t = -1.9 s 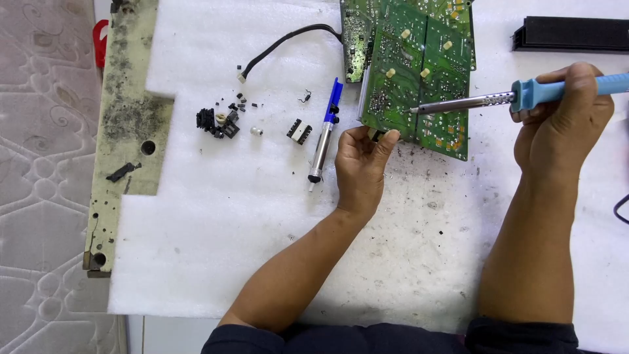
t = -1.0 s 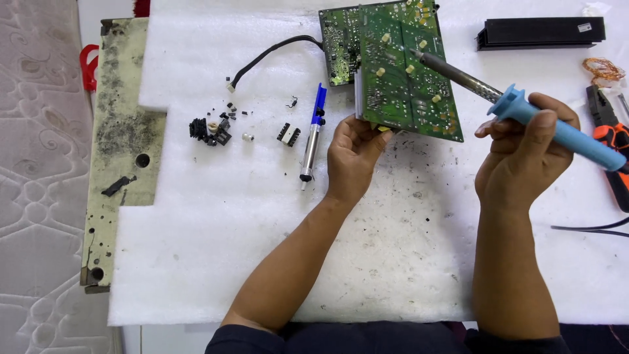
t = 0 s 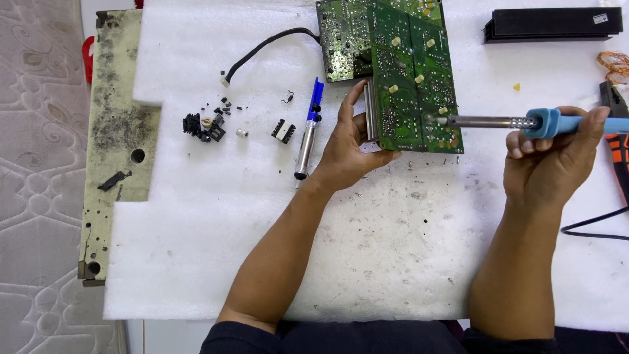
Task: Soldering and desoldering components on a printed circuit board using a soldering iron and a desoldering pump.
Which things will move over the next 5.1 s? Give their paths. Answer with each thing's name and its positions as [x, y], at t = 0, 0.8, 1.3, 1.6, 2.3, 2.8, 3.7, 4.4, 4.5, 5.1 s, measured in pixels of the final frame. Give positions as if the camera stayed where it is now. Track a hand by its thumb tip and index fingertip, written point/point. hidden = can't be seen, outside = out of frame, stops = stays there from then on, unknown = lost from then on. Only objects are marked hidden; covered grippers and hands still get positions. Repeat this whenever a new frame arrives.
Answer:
green circuit board with metal heatsink: [415, 79] [413, 80] [411, 78] [411, 78] [410, 80] [414, 86] [410, 90] [411, 91] [406, 92] [406, 91]
soldering iron with light blue handle: [543, 123] [526, 133] [526, 132] [525, 132] [524, 137] [524, 147] [523, 152] stops
left hand: [399, 153]/[362, 81] [397, 156]/[360, 84] [398, 157]/[356, 85] [398, 157]/[358, 85] [397, 158]/[355, 86] [398, 162]/[359, 89] [396, 168]/[360, 92] [391, 171]/[357, 97] stops
right hand: [605, 113]/[558, 117] [584, 111]/[542, 127] [582, 110]/[542, 127] [579, 109]/[540, 128] [565, 112]/[538, 130] [560, 122]/[552, 141] [556, 132]/[552, 149] [546, 132]/[540, 146] [552, 131]/[550, 149] [557, 129]/[550, 146]

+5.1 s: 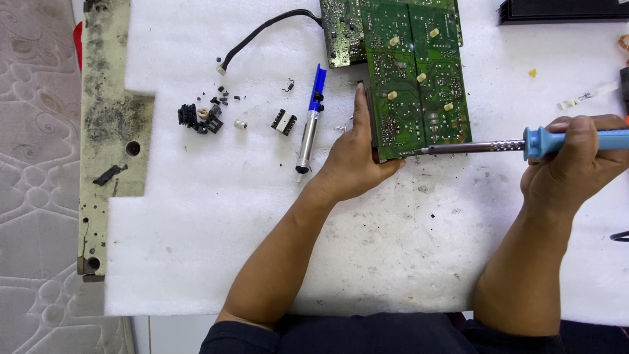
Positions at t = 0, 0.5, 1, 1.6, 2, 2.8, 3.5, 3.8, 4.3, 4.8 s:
soldering iron with light blue handle: [537, 144] [533, 145] [537, 144] [532, 146] [533, 145] [534, 145] [535, 142] [528, 141] [531, 171] [516, 194]
right hand: [580, 119]/[572, 138] [570, 123]/[560, 140] [579, 123]/[562, 138] [571, 126]/[561, 143] [572, 124]/[567, 142] [575, 122]/[564, 139] [583, 116]/[571, 135] [558, 106]/[557, 132] [568, 143]/[554, 166] [563, 185]/[530, 190]

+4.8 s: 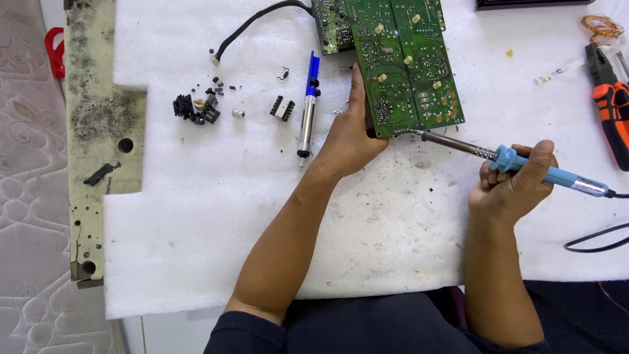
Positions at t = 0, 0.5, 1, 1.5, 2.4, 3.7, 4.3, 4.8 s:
soldering iron with light blue handle: [506, 159] [507, 157] [506, 156] [505, 168] [502, 173] [499, 175] [495, 173] [503, 166]
left hand: [392, 138]/[351, 64] [392, 138]/[353, 65] [392, 136]/[353, 64] [393, 143]/[352, 66] [392, 139]/[355, 68] [394, 141]/[356, 70] [388, 137]/[359, 68] [391, 129]/[364, 67]
right hand: [548, 144]/[518, 155] [553, 143]/[518, 151] [553, 144]/[517, 151] [546, 159]/[519, 164] [539, 166]/[518, 171] [535, 169]/[518, 171] [527, 166]/[513, 170] [539, 159]/[521, 166]

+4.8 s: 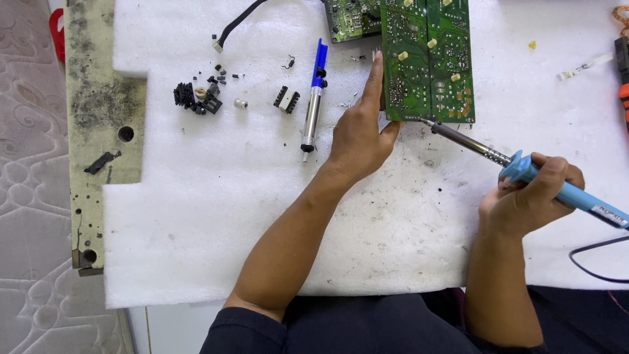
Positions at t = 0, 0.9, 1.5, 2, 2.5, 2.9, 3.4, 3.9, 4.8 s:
soldering iron with light blue handle: [520, 167] [518, 160] [508, 165] [505, 165] [516, 138] [554, 116] [521, 108] [512, 109] [501, 106]
left hand: [401, 124]/[375, 57] [404, 124]/[373, 55] [393, 126]/[369, 58] [388, 131]/[368, 59] [392, 132]/[368, 56] stops
right hand: [559, 162]/[539, 168] [563, 151]/[532, 156] [543, 156]/[522, 162] [538, 158]/[525, 165] [544, 123]/[535, 138] [599, 88]/[597, 107] [552, 74]/[563, 90] [537, 76]/[555, 90] [522, 68]/[545, 85]

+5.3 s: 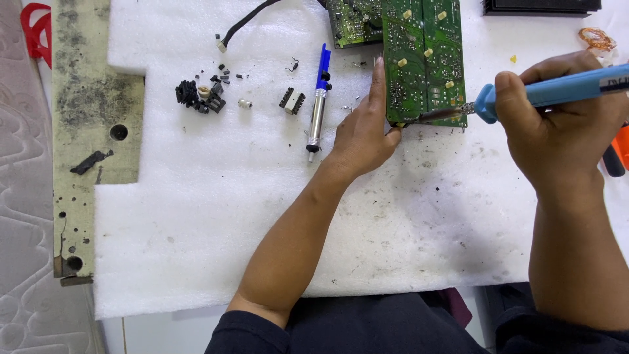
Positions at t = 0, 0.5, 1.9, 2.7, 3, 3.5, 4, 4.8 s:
soldering iron with light blue handle: [489, 104] [486, 80] [505, 77] [494, 80] [487, 81] stops
right hand: [505, 69]/[525, 85] [479, 68]/[502, 59] [526, 46]/[516, 69] [512, 61]/[500, 69] [505, 65]/[492, 69] [497, 61]/[494, 69] [502, 55]/[502, 74] [498, 57]/[494, 70]

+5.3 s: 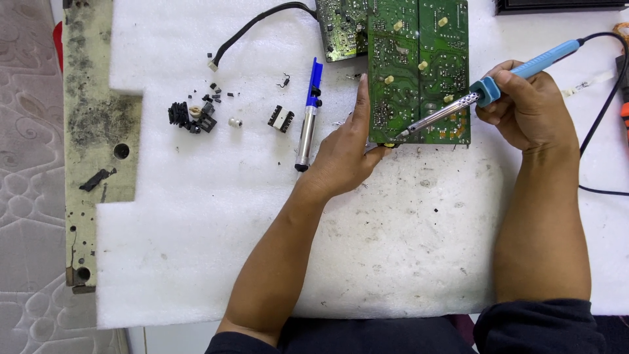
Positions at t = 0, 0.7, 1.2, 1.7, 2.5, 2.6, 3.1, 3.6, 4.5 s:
green circuit board with metal heatsink: [419, 67] [418, 67] [419, 67] [418, 68] [418, 68] [417, 68] [418, 68] [421, 73] [431, 72]
soldering iron with light blue handle: [486, 91] [493, 92] [491, 94] [490, 96] [494, 100] [495, 101] [577, 43] [575, 42] [574, 51]
left hand: [389, 150]/[361, 76] [389, 150]/[363, 76] [390, 150]/[362, 76] [389, 150]/[362, 76] [390, 152]/[361, 79] [390, 152]/[361, 79] [388, 154]/[358, 77] [399, 155]/[347, 76] [428, 152]/[376, 89]
right hand: [493, 73]/[490, 83] [512, 69]/[501, 84] [505, 71]/[498, 84] [505, 74]/[495, 86] [510, 94]/[500, 84] [510, 97]/[502, 86] [606, 45]/[586, 55] [601, 60]/[561, 56] [447, 141]/[442, 145]

